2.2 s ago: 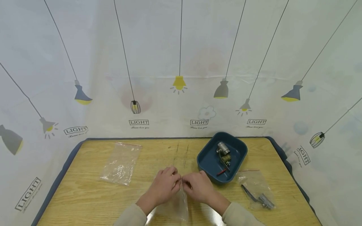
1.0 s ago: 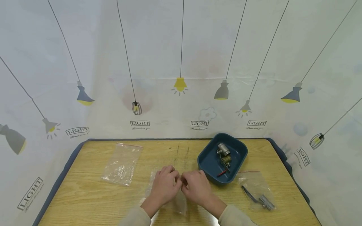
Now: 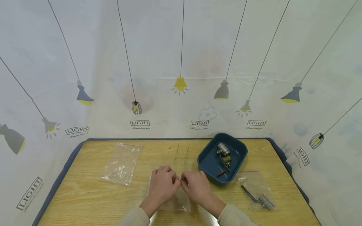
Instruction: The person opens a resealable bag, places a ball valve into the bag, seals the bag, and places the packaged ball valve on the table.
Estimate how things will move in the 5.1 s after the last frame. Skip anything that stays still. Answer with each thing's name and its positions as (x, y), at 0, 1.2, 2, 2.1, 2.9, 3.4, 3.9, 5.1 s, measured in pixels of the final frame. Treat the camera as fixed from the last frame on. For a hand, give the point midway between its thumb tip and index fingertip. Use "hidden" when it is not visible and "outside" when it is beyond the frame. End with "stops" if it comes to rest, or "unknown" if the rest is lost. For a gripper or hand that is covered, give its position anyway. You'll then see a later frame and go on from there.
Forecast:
clear resealable plastic bag: (171, 193) (167, 188) (169, 180) (170, 180) (167, 181) (168, 179) (170, 180) (165, 179)
left hand: (176, 177) (174, 176) (171, 172) (172, 172) (178, 176) (176, 181) (175, 182) (170, 179)
right hand: (182, 177) (184, 180) (190, 187) (190, 187) (183, 178) (187, 175) (191, 176) (194, 166)

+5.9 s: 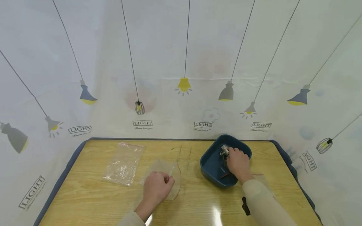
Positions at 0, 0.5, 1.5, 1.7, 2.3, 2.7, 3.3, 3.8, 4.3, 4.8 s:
silver ball valve with dark handle: (225, 151) (225, 150) (217, 155) (216, 155) (213, 155) (212, 156) (212, 156) (211, 156) (206, 159) (187, 170)
right hand: (226, 152) (227, 152) (219, 156) (217, 157) (213, 155) (211, 154) (211, 152) (210, 152) (205, 155) (187, 165)

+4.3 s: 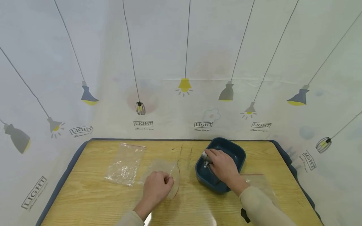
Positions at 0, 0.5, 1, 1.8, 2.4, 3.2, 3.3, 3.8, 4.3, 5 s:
clear resealable plastic bag: (161, 178) (162, 178) (164, 179) (165, 184) (162, 186) (159, 184) (158, 183) (160, 184) (162, 180) (168, 177)
silver ball valve with dark handle: (207, 159) (188, 170) (183, 178) (182, 179) (181, 186) (179, 189) (180, 190) (179, 190) (180, 188) (182, 183)
left hand: (169, 179) (171, 178) (173, 176) (178, 181) (177, 178) (177, 181) (178, 182) (179, 182) (179, 180) (179, 175)
right hand: (206, 155) (188, 165) (183, 174) (182, 174) (180, 181) (178, 185) (178, 185) (183, 187) (182, 185) (183, 175)

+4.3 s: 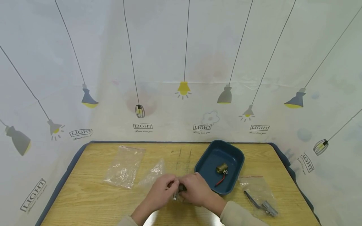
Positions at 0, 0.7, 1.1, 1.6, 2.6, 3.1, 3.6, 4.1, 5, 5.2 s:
clear resealable plastic bag: (161, 181) (167, 179) (165, 181) (176, 184) (176, 181) (174, 181) (172, 182) (171, 182) (175, 187) (175, 187)
silver ball valve with dark handle: (179, 190) (181, 185) (175, 187) (176, 186) (177, 181) (175, 183) (173, 189) (172, 190) (176, 194) (176, 194)
left hand: (178, 182) (178, 177) (176, 176) (173, 178) (169, 172) (170, 169) (170, 168) (164, 165) stops
right hand: (181, 187) (182, 177) (185, 181) (185, 183) (181, 170) (175, 179) (175, 178) (175, 177) (182, 175) (186, 173)

